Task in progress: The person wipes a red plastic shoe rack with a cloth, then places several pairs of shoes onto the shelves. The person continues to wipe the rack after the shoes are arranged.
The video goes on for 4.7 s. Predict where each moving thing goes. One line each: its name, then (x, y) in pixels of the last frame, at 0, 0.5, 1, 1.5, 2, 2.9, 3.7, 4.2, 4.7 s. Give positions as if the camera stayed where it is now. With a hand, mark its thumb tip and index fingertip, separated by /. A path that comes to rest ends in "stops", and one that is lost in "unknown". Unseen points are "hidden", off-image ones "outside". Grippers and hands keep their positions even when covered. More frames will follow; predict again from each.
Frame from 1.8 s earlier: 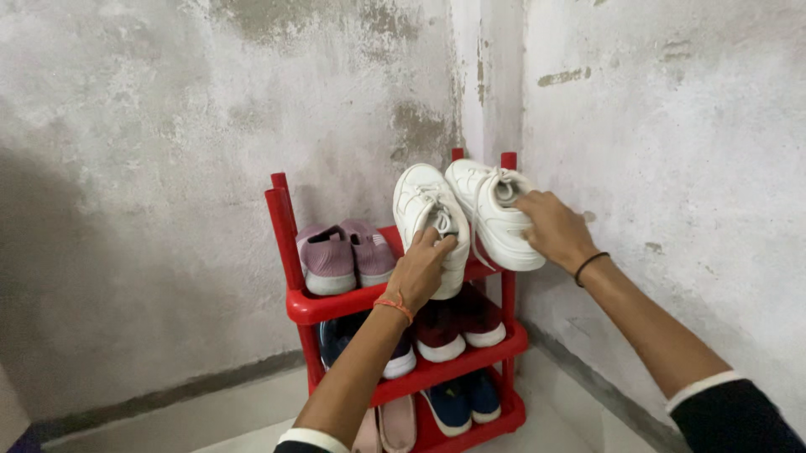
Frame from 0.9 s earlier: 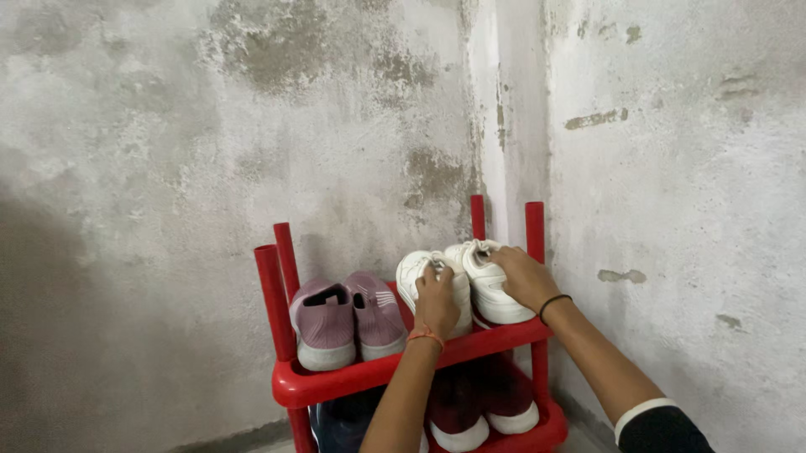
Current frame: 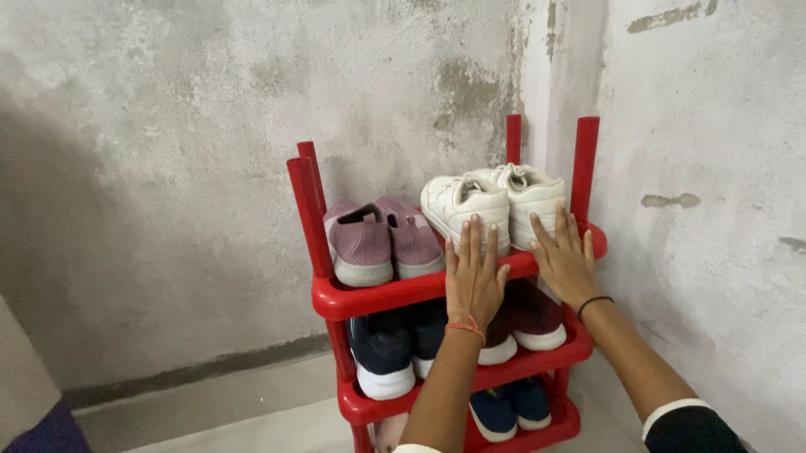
blue and white striped cloth: hidden hidden outside outside (442, 426) (629, 258) (595, 254) (583, 155) (589, 156)
left hand: (507, 267)/(491, 224) (435, 349)/(447, 308) outside outside (429, 440)/(431, 391) (354, 223)/(318, 206) (356, 226)/(324, 210) stops
right hand: (532, 247)/(535, 215) (478, 317)/(499, 276) outside outside (492, 391)/(486, 370) (586, 242)/(594, 216) (595, 244)/(591, 237) (579, 160)/(599, 133) (572, 163)/(576, 160)

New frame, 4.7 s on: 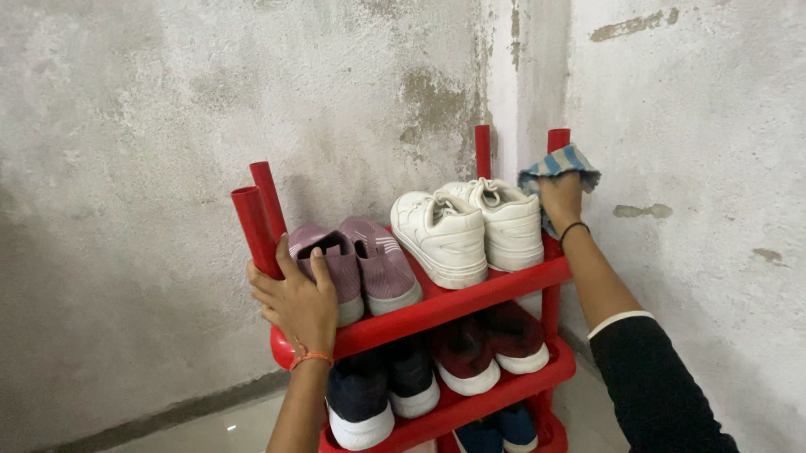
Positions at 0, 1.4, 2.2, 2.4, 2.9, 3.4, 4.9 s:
blue and white striped cloth: (559, 172) (539, 280) (569, 239) (560, 189) (561, 251) (376, 339) (560, 283)
left hand: (317, 253)/(281, 238) (314, 256)/(277, 243) (330, 261)/(280, 239) (326, 260)/(281, 237) (323, 261)/(281, 240) (324, 257)/(287, 243) (327, 262)/(295, 248)
right hand: (543, 178)/(546, 174) (508, 301)/(509, 285) (551, 242)/(553, 247) (545, 201)/(543, 210) (536, 262)/(541, 264) (372, 377)/(365, 335) (555, 285)/(552, 274)

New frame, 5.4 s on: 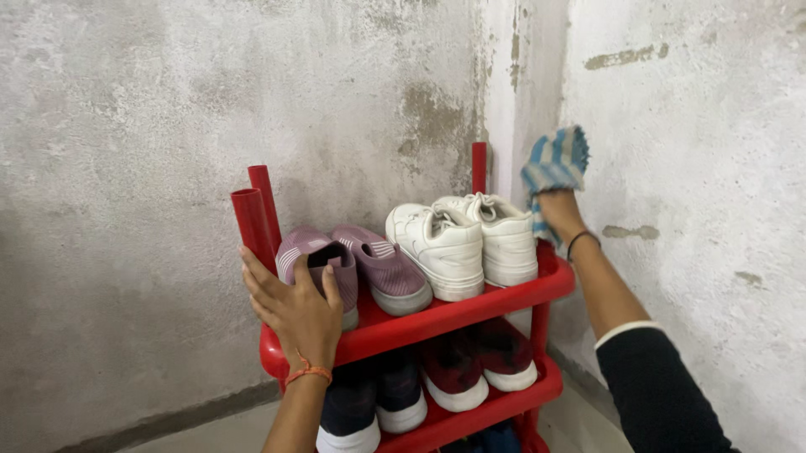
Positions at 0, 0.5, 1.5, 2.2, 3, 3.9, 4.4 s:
blue and white striped cloth: (554, 170) (554, 232) (553, 221) (473, 317) (555, 267) (509, 296) (421, 330)
left hand: (326, 268)/(296, 258) (325, 272)/(297, 261) (326, 272)/(302, 259) (327, 269)/(297, 256) (351, 280)/(312, 253) (352, 275)/(311, 251) (328, 275)/(309, 259)
right hand: (537, 188)/(535, 184) (542, 255)/(545, 260) (537, 219)/(535, 225) (442, 340)/(447, 321) (550, 265)/(549, 265) (483, 319)/(490, 288) (397, 352)/(391, 322)

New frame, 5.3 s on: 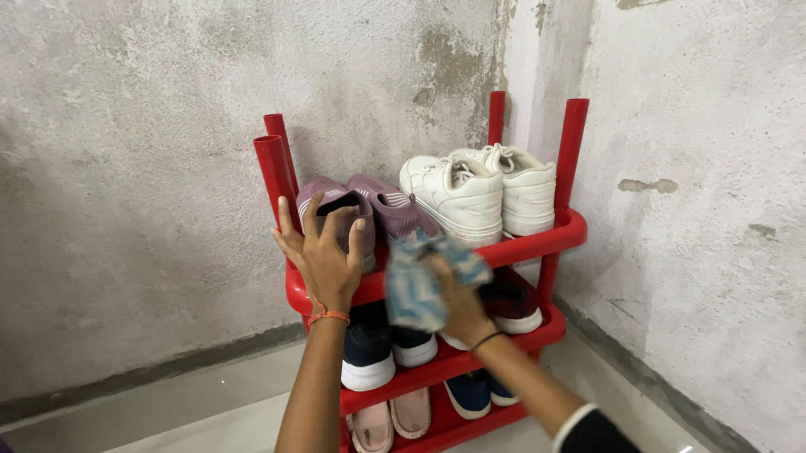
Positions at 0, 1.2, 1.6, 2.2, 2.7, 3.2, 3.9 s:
blue and white striped cloth: (426, 277) (572, 223) (428, 281) (558, 233) (424, 278) (470, 277) (263, 185)
left hand: (362, 222)/(352, 213) (373, 221)/(349, 205) (371, 224)/(355, 210) (393, 261)/(364, 227) (367, 291)/(373, 259) (371, 319)/(359, 286) (237, 323)/(240, 295)
right hand: (415, 308)/(429, 260) (565, 228)/(563, 243) (391, 318)/(391, 279) (538, 270)/(552, 229) (421, 306)/(405, 274) (441, 301)/(445, 265) (240, 220)/(271, 154)

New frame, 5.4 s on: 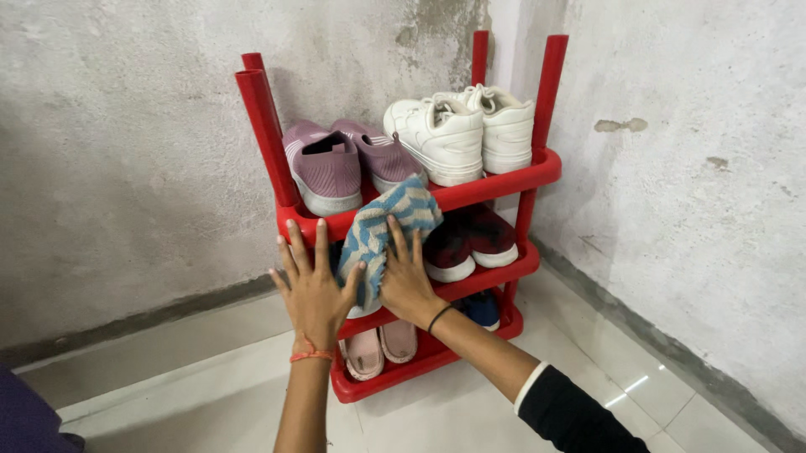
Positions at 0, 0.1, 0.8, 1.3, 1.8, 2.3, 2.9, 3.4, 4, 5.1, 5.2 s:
blue and white striped cloth: (384, 233) (397, 237) (532, 168) (551, 89) (557, 111) (554, 120) (435, 218) (530, 194) (396, 224) (529, 193) (498, 210)
left hand: (366, 265)/(321, 221) (366, 266)/(322, 222) (325, 150)/(253, 136) (326, 153)/(257, 141) (329, 154)/(260, 142) (326, 153)/(258, 141) (327, 153)/(258, 140) (327, 155)/(258, 141) (322, 169)/(272, 137) (383, 183)/(331, 130) (382, 183)/(332, 131)
right hand: (387, 271)/(387, 236) (392, 270)/(386, 236) (532, 161)/(545, 147) (544, 82)/(547, 70) (553, 113)/(549, 94) (543, 121)/(545, 117) (400, 247)/(436, 201) (490, 215)/(517, 175) (382, 262)/(401, 209) (498, 205)/(509, 189) (464, 225)/(473, 215)

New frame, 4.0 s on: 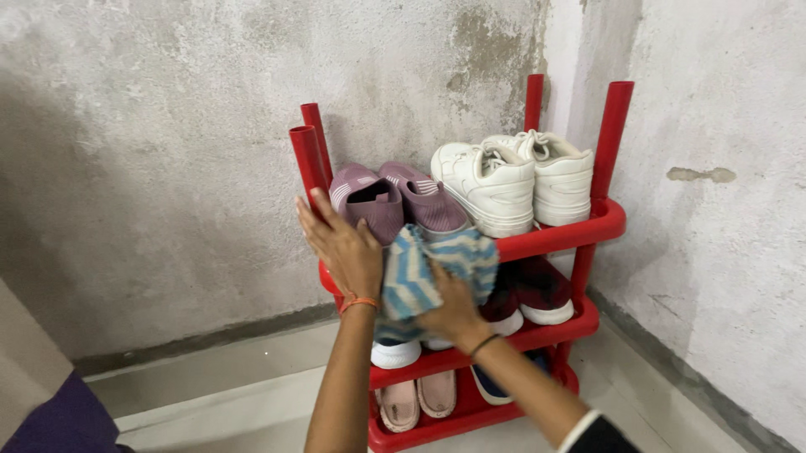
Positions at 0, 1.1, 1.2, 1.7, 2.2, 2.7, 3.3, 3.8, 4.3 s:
blue and white striped cloth: (435, 273) (580, 244) (545, 260) (502, 264) (439, 275) (319, 175) (318, 153) (320, 210) (323, 215)
left hand: (362, 222)/(316, 193) (420, 238)/(371, 186) (420, 237)/(372, 187) (414, 243)/(376, 198) (315, 292)/(314, 261) (264, 234)/(265, 206) (302, 183)/(289, 152) (318, 203)/(315, 206) (311, 222)/(309, 215)
right hand: (418, 313)/(440, 258) (544, 256)/(557, 239) (507, 275)/(517, 264) (489, 284)/(497, 265) (416, 313)/(421, 293) (295, 200)/(301, 161) (296, 199)/(304, 155) (308, 232)/(303, 216) (322, 233)/(328, 208)

